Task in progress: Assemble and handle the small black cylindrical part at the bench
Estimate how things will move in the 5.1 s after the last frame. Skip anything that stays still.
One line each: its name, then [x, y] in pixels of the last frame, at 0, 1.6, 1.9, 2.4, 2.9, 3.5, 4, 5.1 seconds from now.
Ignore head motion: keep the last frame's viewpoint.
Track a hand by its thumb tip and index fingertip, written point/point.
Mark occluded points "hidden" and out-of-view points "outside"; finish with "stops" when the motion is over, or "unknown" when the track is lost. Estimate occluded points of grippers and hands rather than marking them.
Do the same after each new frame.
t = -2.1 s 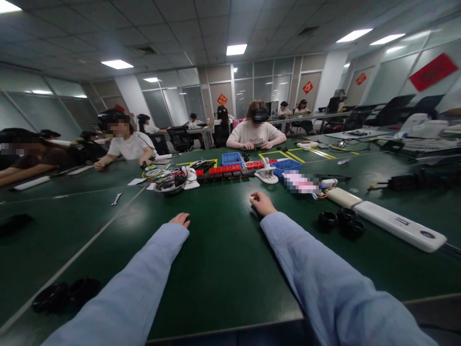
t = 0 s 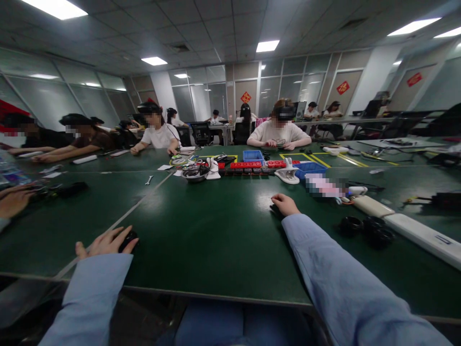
small black cylindrical part: [350, 227] [327, 215] [271, 205] [252, 206] [250, 204] [247, 199] [250, 206] [250, 203]
left hand: [134, 236]/[128, 226] [262, 232]/[260, 212] [252, 212]/[248, 200] [251, 211]/[248, 194] [253, 210]/[252, 201] [252, 201]/[246, 196] [253, 213]/[253, 203] [254, 207]/[249, 200]
right hand: [273, 200]/[272, 200] [325, 218]/[328, 213] [269, 208]/[272, 202] [257, 213]/[251, 201] [254, 212]/[252, 207] [249, 202]/[253, 197] [253, 216]/[249, 208] [249, 210]/[256, 205]

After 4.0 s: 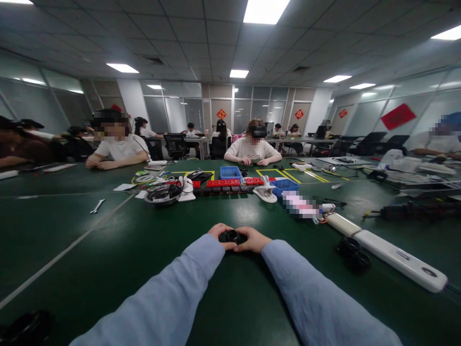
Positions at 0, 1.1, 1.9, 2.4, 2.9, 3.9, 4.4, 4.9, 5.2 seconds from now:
left hand: [234, 246]/[233, 232] [235, 238]/[229, 228] [235, 241]/[231, 229] [235, 241]/[231, 229] [235, 235]/[228, 226] [234, 240]/[231, 228] [234, 239]/[230, 228] [234, 235]/[228, 226] [234, 234]/[228, 225]
right hand: [235, 252]/[230, 239] [229, 242]/[237, 234] [236, 248]/[228, 236] [235, 246]/[232, 236] [231, 238]/[237, 231] [235, 244]/[228, 234] [233, 244]/[235, 233] [232, 234]/[237, 232] [229, 234]/[232, 227]

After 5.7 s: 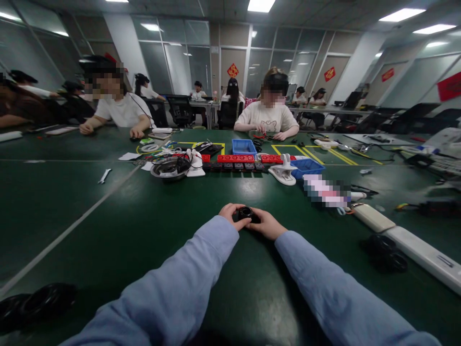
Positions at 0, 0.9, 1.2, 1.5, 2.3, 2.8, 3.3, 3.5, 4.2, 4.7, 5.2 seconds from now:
left hand: [248, 219]/[245, 207] [251, 224]/[243, 212] [254, 225]/[245, 214] [255, 226]/[247, 215] [234, 233]/[216, 204] [234, 240]/[221, 204] [253, 232]/[232, 201] [249, 226]/[234, 199] [251, 219]/[246, 209] [251, 221]/[249, 208] [252, 228]/[251, 213]

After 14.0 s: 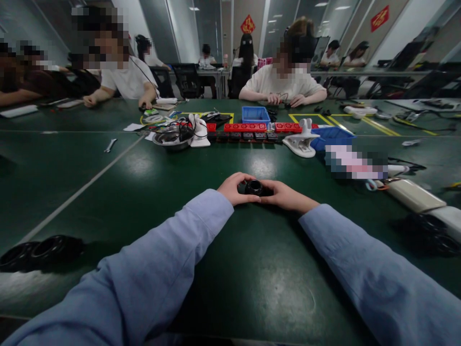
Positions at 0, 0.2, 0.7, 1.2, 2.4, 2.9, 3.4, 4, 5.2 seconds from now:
left hand: [257, 199]/[256, 181] [256, 198]/[255, 183] [258, 196]/[256, 181] [256, 203]/[254, 187] [260, 197]/[252, 184] [259, 204]/[256, 189] [260, 204]/[257, 188] [261, 195]/[250, 184] [262, 206]/[259, 190]
right hand: [257, 202]/[248, 187] [259, 203]/[249, 190] [254, 200]/[257, 190] [253, 210]/[249, 193] [254, 198]/[261, 193] [259, 209]/[251, 195] [259, 210]/[252, 196] [254, 198]/[260, 193] [260, 211]/[255, 198]

